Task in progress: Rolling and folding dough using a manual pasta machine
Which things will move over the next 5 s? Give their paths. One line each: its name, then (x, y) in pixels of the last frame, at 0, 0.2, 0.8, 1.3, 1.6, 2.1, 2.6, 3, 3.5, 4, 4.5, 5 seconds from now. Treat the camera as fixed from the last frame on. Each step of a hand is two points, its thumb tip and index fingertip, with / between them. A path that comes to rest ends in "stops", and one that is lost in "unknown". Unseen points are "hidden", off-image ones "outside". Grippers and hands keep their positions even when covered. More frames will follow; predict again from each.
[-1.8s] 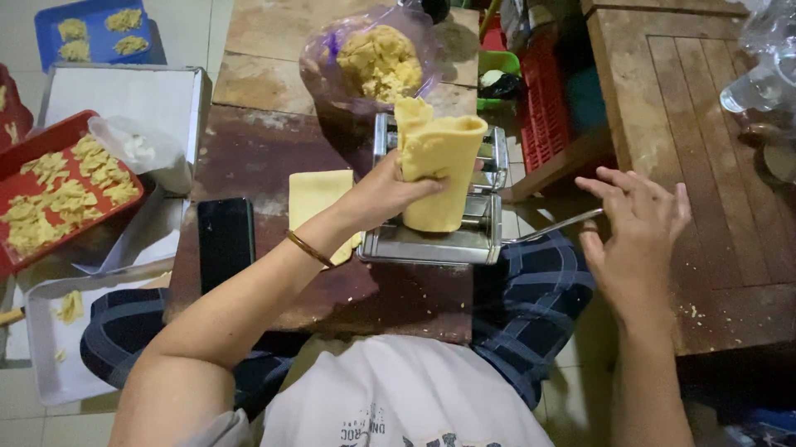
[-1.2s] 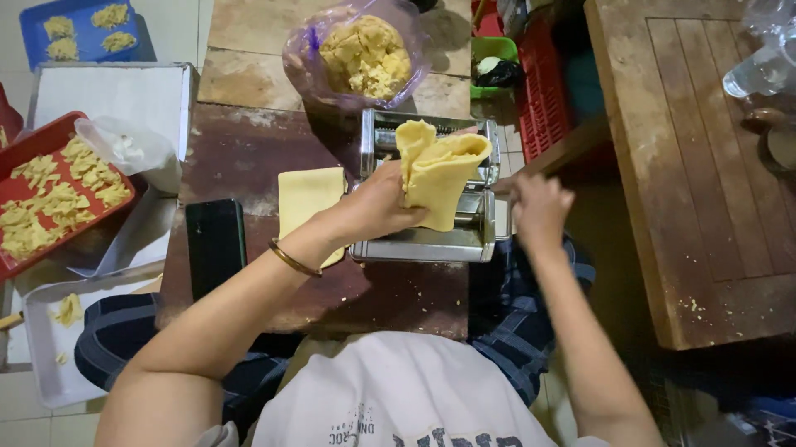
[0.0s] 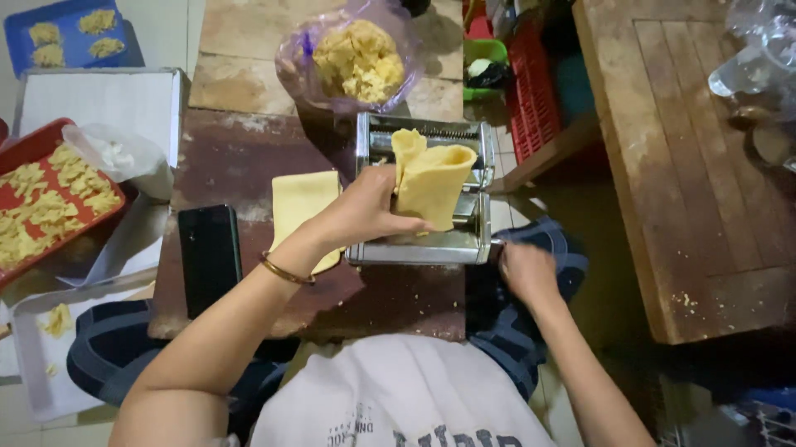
yellow dough sheet with ragged edges: (432, 183) (439, 187) (436, 185) (439, 188) (440, 194) (436, 200) (441, 204) (436, 205) (442, 216) (430, 207) (438, 207) (432, 207)
metal pasta machine crank with yellow grip: (501, 245) (535, 290) (497, 196) (580, 257) (535, 173) (535, 285) (523, 177) (517, 288) (538, 176) (523, 291) (563, 180) (502, 198)
left hand: (421, 220)/(426, 185) (420, 229)/(432, 191) (431, 193)/(426, 189) (435, 200)/(436, 189) (438, 212)/(434, 204) (438, 207)/(431, 203) (440, 211)/(437, 201) (438, 215)/(430, 202) (441, 227)/(444, 206) (415, 209)/(404, 202) (408, 216)/(412, 204) (414, 217)/(422, 193)
right hand: (505, 254)/(504, 258) (565, 318)/(550, 308) (503, 208)/(501, 206) (598, 239)/(596, 236) (541, 146)/(543, 142) (566, 323)/(554, 299) (528, 154)/(528, 149) (529, 312)/(519, 307) (545, 144)/(544, 147) (541, 322)/(527, 308) (577, 146)/(577, 147) (498, 195)/(500, 196)

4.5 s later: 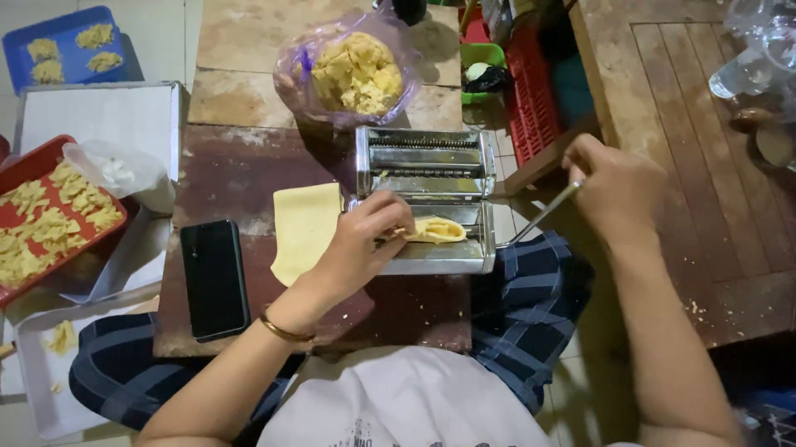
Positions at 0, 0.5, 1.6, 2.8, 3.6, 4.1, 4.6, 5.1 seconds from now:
yellow dough sheet with ragged edges: (434, 231) (428, 231) (416, 233) (412, 281) (388, 304) (383, 320) (432, 345) (412, 313)
metal pasta machine crank with yellow grip: (562, 196) (502, 212) (545, 178) (531, 226) stops
left hand: (405, 240)/(407, 229) (411, 240)/(417, 218) (381, 313)/(387, 301) (392, 296)/(393, 283) (314, 349)/(320, 335) (301, 348)/(310, 340) (331, 349)/(325, 324) (380, 392)/(395, 362)
right hand: (575, 160)/(575, 161) (500, 209)/(501, 209) (568, 126)/(553, 134) (558, 218)/(541, 199) (342, 321)/(342, 300) (355, 360)/(341, 354) (450, 342)/(436, 330) (419, 242)/(411, 233)

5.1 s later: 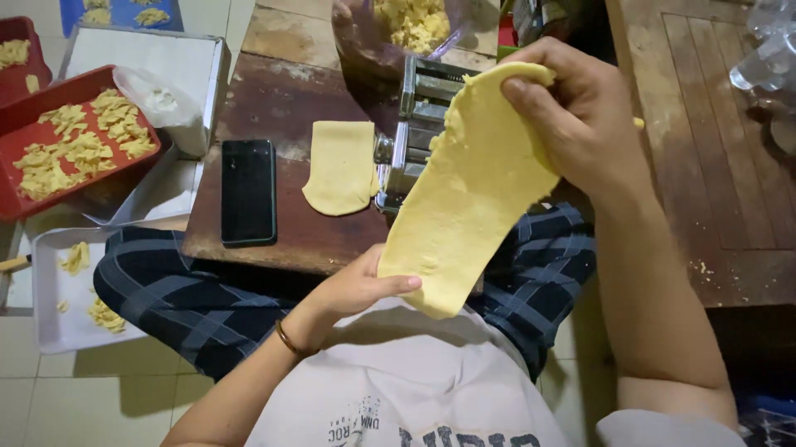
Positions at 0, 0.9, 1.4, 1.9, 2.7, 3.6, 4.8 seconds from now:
yellow dough sheet with ragged edges: (470, 189) (437, 221) (438, 219) (433, 217) (412, 239) (415, 251) (425, 256)
left hand: (415, 286)/(430, 265) (381, 205)/(434, 232) (372, 208)/(436, 227) (426, 265)/(428, 242) (363, 196)/(417, 226) (398, 250)/(405, 229) (402, 247)/(419, 229)
right hand: (508, 86)/(500, 80) (437, 222)/(426, 200) (425, 301)/(420, 264) (437, 202)/(457, 147) (404, 275)/(413, 259) (425, 242)/(440, 224) (692, 347)/(694, 344)

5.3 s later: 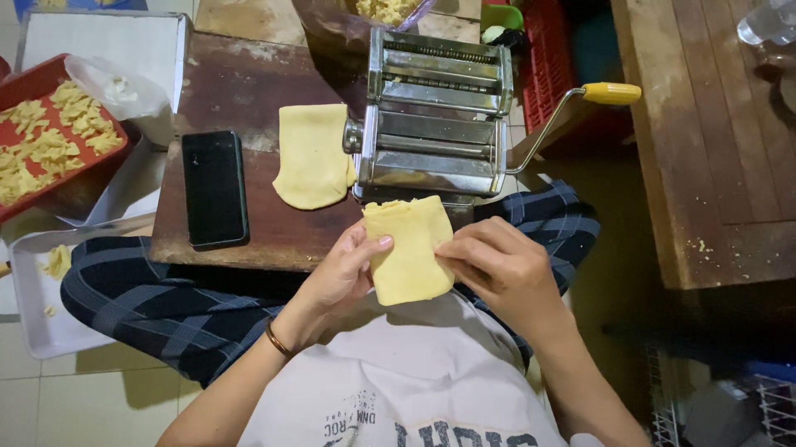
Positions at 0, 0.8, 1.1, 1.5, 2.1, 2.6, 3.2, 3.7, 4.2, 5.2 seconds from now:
yellow dough sheet with ragged edges: (409, 251) (427, 272) (414, 245) (378, 210) (415, 193) (443, 148) (440, 99) (451, 109) (450, 105) (459, 115)
metal pasta machine crank with yellow grip: (573, 93) (573, 93) (573, 93) (573, 93) (573, 93) (573, 93) (534, 136) (572, 228) (521, 156) (522, 162)
left hand: (390, 238)/(401, 222) (413, 287)/(422, 254) (397, 254)/(393, 204) (334, 191)/(362, 193) (322, 164)/(344, 189) (451, 165)/(460, 143) (430, 152)/(433, 126) (429, 154)/(435, 138) (466, 127)/(458, 110) (462, 138)/(460, 115)
right hand: (443, 259)/(440, 251) (508, 311)/(481, 219) (417, 241)/(430, 221) (417, 205)/(413, 197) (513, 150)/(507, 190) (442, 81)/(450, 48) (540, 140)/(531, 109) (607, 238)/(583, 220) (524, 147)/(522, 148) (527, 152)/(522, 152)

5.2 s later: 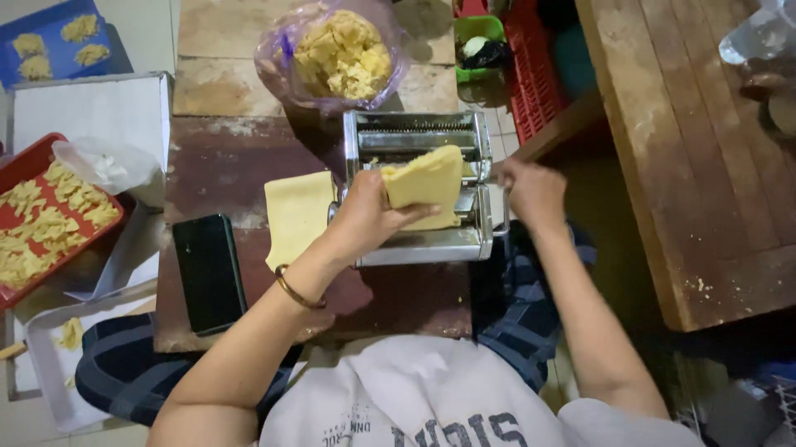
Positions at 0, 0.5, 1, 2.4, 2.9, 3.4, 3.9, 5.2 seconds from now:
yellow dough sheet with ragged edges: (425, 187) (429, 200) (430, 203) (431, 219) (434, 218) (433, 218) (428, 230) (403, 216)
metal pasta machine crank with yellow grip: (506, 194) (570, 271) (495, 199) (542, 289) (525, 171) (536, 291) (550, 170) (499, 196)
left hand: (430, 212)/(427, 185) (437, 214)/(434, 191) (437, 218)/(428, 206) (434, 222)/(434, 218) (440, 224)/(427, 218) (432, 226)/(420, 214) (434, 244)/(416, 221) (382, 254)/(380, 252)
right hand: (511, 182)/(506, 181) (608, 264)/(595, 261) (506, 206)/(503, 199) (570, 320)/(560, 300) (534, 140)/(531, 143) (560, 308)/(547, 302) (570, 120)/(564, 125) (507, 173)/(502, 180)

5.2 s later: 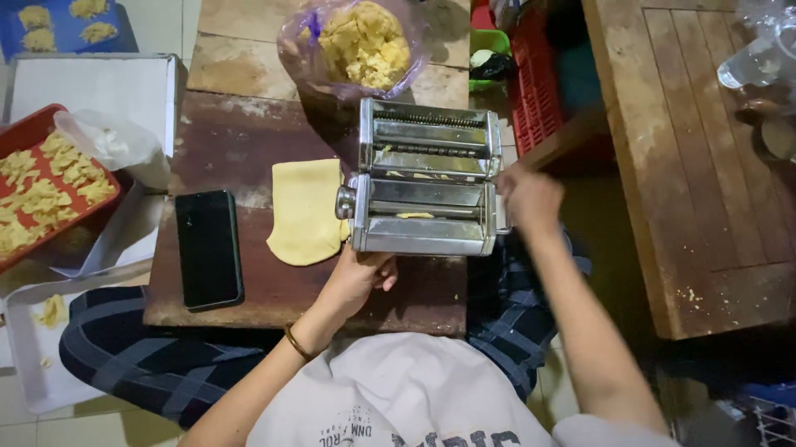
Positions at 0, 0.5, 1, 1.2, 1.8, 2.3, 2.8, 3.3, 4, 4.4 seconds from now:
yellow dough sheet with ragged edges: (414, 216) (412, 265) (435, 299) (421, 323) (416, 234) (405, 267) (407, 264) (406, 238) (399, 234) (405, 217)
metal pasta machine crank with yellow grip: (505, 206) (589, 232) (610, 235) stops
left hand: (391, 251)/(389, 250) (388, 292)/(393, 272) (418, 299)/(430, 287) (402, 342)/(422, 260) (387, 307)/(407, 295) (349, 257)/(404, 279) (337, 269)/(404, 284) (297, 241)/(295, 227) (298, 214)/(294, 210) (326, 292)/(320, 300)
right hand: (514, 185)/(509, 191) (611, 243)/(594, 226) (445, 331)/(428, 282) (485, 301)/(442, 261) (430, 139)/(433, 137) (422, 254)/(420, 233) (409, 348)/(391, 322) (429, 301)/(414, 281) (419, 291)/(404, 275) (419, 257)/(423, 226)

